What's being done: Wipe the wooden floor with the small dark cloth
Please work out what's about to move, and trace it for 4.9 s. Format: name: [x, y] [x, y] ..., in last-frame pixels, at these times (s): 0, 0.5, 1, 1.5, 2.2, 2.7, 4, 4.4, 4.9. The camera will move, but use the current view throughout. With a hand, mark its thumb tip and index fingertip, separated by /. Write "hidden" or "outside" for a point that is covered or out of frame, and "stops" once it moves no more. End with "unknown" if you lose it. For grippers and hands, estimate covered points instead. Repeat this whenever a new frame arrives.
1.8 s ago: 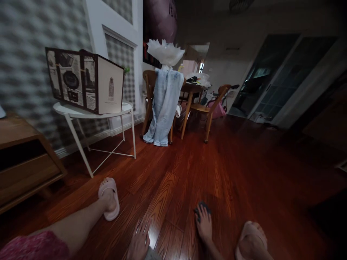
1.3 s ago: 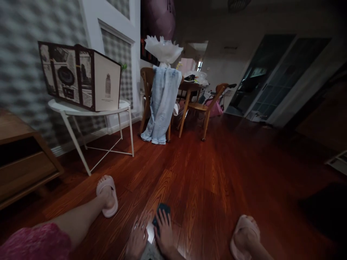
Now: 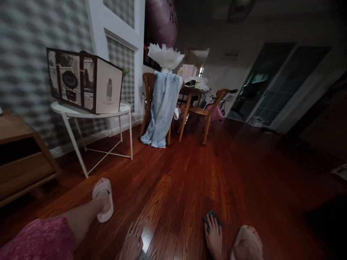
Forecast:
small dark teal cloth: [212, 222] [159, 223] [218, 227] [157, 224] [148, 195] [144, 181] [191, 215] [164, 218] [209, 221]
left hand: [137, 237]/[146, 221] [137, 238]/[146, 221] [136, 238]/[145, 221] [137, 238]/[146, 221] [143, 241]/[144, 227] [120, 200]/[123, 190] [136, 239]/[145, 221] [137, 220]/[138, 209] [121, 191]/[127, 180]
right hand: [205, 223]/[204, 216] [155, 233]/[153, 220] [201, 222]/[204, 216] [152, 234]/[151, 220] unknown

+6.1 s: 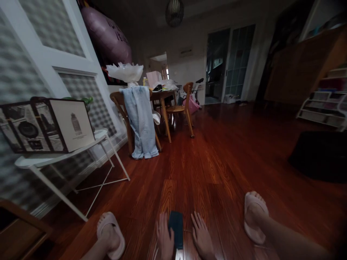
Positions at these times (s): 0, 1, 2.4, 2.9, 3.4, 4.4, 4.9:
small dark teal cloth: [176, 230] [143, 230] [160, 227] [140, 215] [171, 224] [137, 215] [181, 225]
left hand: [154, 226]/[157, 213] [149, 241]/[149, 221] [158, 247]/[165, 220] [144, 222]/[143, 206] [172, 239]/[175, 218] [140, 221]/[139, 207] [182, 245]/[187, 221]

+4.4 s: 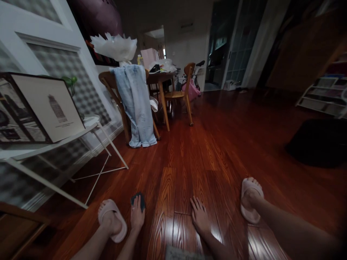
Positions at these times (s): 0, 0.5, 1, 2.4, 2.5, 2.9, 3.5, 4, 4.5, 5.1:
small dark teal cloth: [138, 201] [182, 210] [138, 209] [173, 207] [156, 201] [147, 205] [149, 201] [177, 210] [135, 205] [177, 209]
left hand: [141, 207]/[139, 194] [183, 227]/[187, 206] [149, 210]/[143, 202] [171, 221]/[176, 201] [156, 212]/[158, 196] [157, 212]/[152, 203] [150, 210]/[150, 195] [179, 220]/[177, 207] [136, 204]/[132, 196] [159, 211]/[157, 201]

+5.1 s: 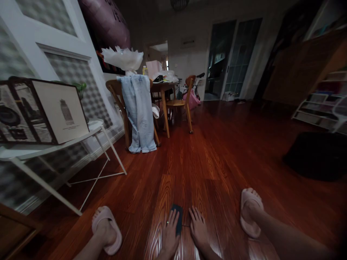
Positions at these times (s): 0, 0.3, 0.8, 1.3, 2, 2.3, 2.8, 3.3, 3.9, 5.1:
small dark teal cloth: [176, 220] [135, 212] [180, 219] [144, 212] [134, 211] [162, 217] [140, 208] [178, 220] [182, 223] [170, 224]
left hand: [156, 221]/[154, 210] [147, 218]/[142, 207] [173, 227]/[171, 218] [149, 221]/[147, 209] [140, 217]/[139, 206] [167, 230]/[164, 213] [141, 215]/[141, 203] [143, 218]/[141, 211] [122, 213]/[127, 202] [151, 248]/[151, 230]
right hand: [193, 222]/[189, 209] [193, 222]/[189, 209] [191, 221]/[188, 209] [191, 220]/[188, 207] [192, 220]/[188, 207] [191, 220]/[188, 207] [191, 220]/[188, 207] [191, 220]/[188, 207] [189, 216]/[187, 207] [168, 242]/[167, 222]

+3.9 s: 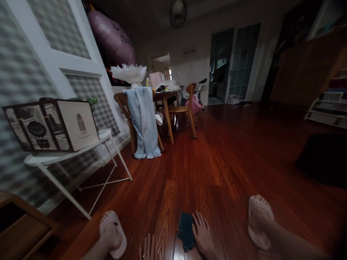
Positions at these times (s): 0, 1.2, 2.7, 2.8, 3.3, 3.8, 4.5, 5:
small dark teal cloth: [186, 231] [174, 231] [191, 211] [191, 213] [188, 209] [186, 211] [190, 205] [187, 216]
left hand: [127, 218]/[131, 207] [155, 256]/[154, 237] stops
right hand: [193, 224]/[191, 215] [172, 250]/[171, 229] [192, 214]/[191, 205] [191, 212]/[191, 203] [179, 207]/[182, 199] [185, 221]/[182, 207] [190, 210]/[188, 204] [188, 226]/[182, 211]

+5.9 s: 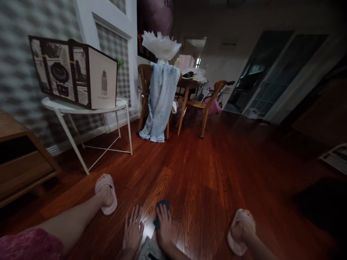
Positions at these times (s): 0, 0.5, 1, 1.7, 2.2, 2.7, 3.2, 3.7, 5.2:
small dark teal cloth: [162, 213] [209, 207] [153, 214] [176, 204] [198, 199] [156, 212] [208, 209] [160, 210] [190, 208]
right hand: [159, 225]/[155, 208] [177, 201]/[179, 197] [151, 228]/[146, 212] [169, 211]/[171, 200] [193, 202]/[195, 193] [154, 220]/[150, 206] [203, 212]/[205, 201] [160, 222]/[153, 206] [185, 216]/[186, 201]

